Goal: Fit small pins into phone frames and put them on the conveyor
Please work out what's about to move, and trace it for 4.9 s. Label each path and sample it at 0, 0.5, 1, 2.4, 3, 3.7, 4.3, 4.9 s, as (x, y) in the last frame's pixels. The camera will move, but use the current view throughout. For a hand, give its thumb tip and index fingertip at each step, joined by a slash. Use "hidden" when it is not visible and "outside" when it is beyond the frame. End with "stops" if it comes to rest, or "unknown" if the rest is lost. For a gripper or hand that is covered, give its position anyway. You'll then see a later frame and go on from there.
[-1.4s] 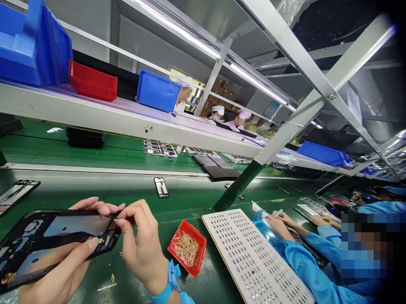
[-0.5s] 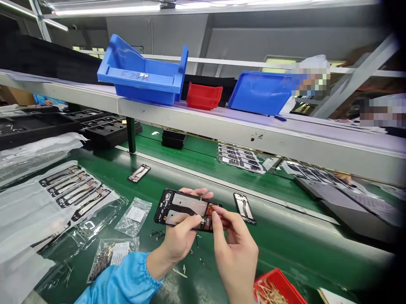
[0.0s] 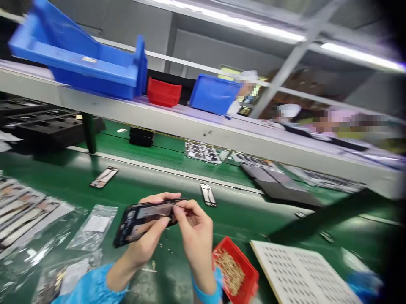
black phone frame: (147, 220) (142, 230) (140, 244) (152, 200) (58, 195) outside outside outside
left hand: (167, 218)/(159, 202) (167, 221)/(160, 209) (170, 229)/(164, 230) (161, 211)/(165, 186) (63, 184)/(75, 161) outside (159, 266)/(162, 260) (153, 256)/(155, 256)
right hand: (176, 206)/(176, 208) (174, 209)/(175, 208) (176, 213)/(175, 215) (172, 202)/(172, 202) (147, 218)/(150, 220) (145, 263)/(146, 263) (152, 261)/(147, 256) (148, 259)/(156, 255)

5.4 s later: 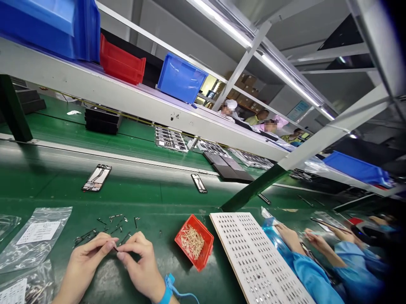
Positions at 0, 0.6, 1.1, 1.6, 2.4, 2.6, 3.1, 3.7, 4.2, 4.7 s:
small black pin strip: (116, 247) hidden hidden (131, 271) (132, 268) (134, 271) outside outside outside hidden
left hand: (114, 244)/(113, 247) (118, 251)/(123, 233) (125, 247)/(130, 240) (137, 277)/(126, 297) (136, 279)/(141, 261) (134, 279)/(141, 262) outside/(107, 296) outside/(105, 297) outside/(104, 297) outside
right hand: (116, 256)/(114, 251) (120, 254)/(118, 254) (193, 239)/(189, 231) (134, 274)/(130, 273) (186, 249)/(181, 238) (145, 275)/(139, 268) (120, 303)/outside outside outside outside/(117, 299)

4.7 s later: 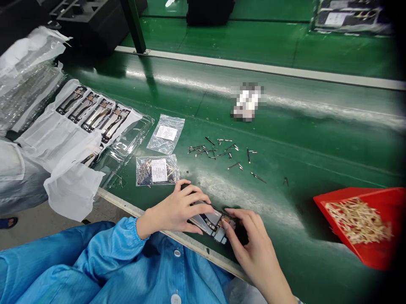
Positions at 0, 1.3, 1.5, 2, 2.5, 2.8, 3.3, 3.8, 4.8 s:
black phone frame: (211, 222) (244, 185) (243, 183) (239, 175) (242, 177) (241, 177) (252, 181) (250, 186) (229, 161)
left hand: (207, 235)/(212, 211) (252, 195)/(250, 159) (245, 178)/(246, 159) (243, 170)/(244, 158) (246, 171)/(239, 170) (239, 172)/(239, 179) (236, 175)/(246, 182) (241, 173)/(250, 178) (223, 152)/(231, 144)
right hand: (226, 222)/(226, 211) (268, 179)/(266, 178) (268, 177)/(266, 177) (267, 182)/(264, 184) (270, 184)/(266, 185) (269, 185)/(268, 185) (269, 185)/(272, 183) (261, 187)/(264, 177) (274, 175)/(287, 159)

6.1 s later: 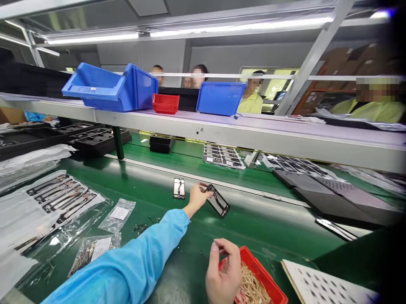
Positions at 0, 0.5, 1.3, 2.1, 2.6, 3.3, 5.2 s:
black phone frame: (215, 198) (191, 198) stops
black phone frame: (179, 188) (129, 255) (103, 286) stops
small black pin strip: hidden hidden hidden hidden (144, 266) (148, 253) hidden
labelled plastic bag full of pins: (95, 252) (95, 252) (106, 250) (116, 244) (110, 242) stops
left hand: (214, 194)/(208, 188) (152, 258)/(160, 247) (102, 269)/(111, 230) (114, 257)/(122, 233) (124, 247)/(130, 245) (142, 252)/(146, 255) unknown
right hand: (216, 245)/(215, 243) (180, 241)/(184, 237) (117, 248)/(117, 242) (146, 259)/(149, 258) (146, 265)/(150, 268) (146, 263)/(151, 257) unknown

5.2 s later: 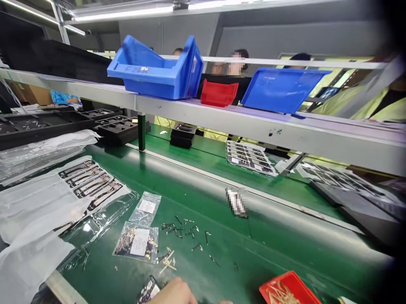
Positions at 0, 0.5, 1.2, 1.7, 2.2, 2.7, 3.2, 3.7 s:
black phone frame: (148, 292) (148, 292) (148, 292) outside outside outside outside outside
small black pin strip: hidden hidden (197, 298) outside outside hidden hidden hidden

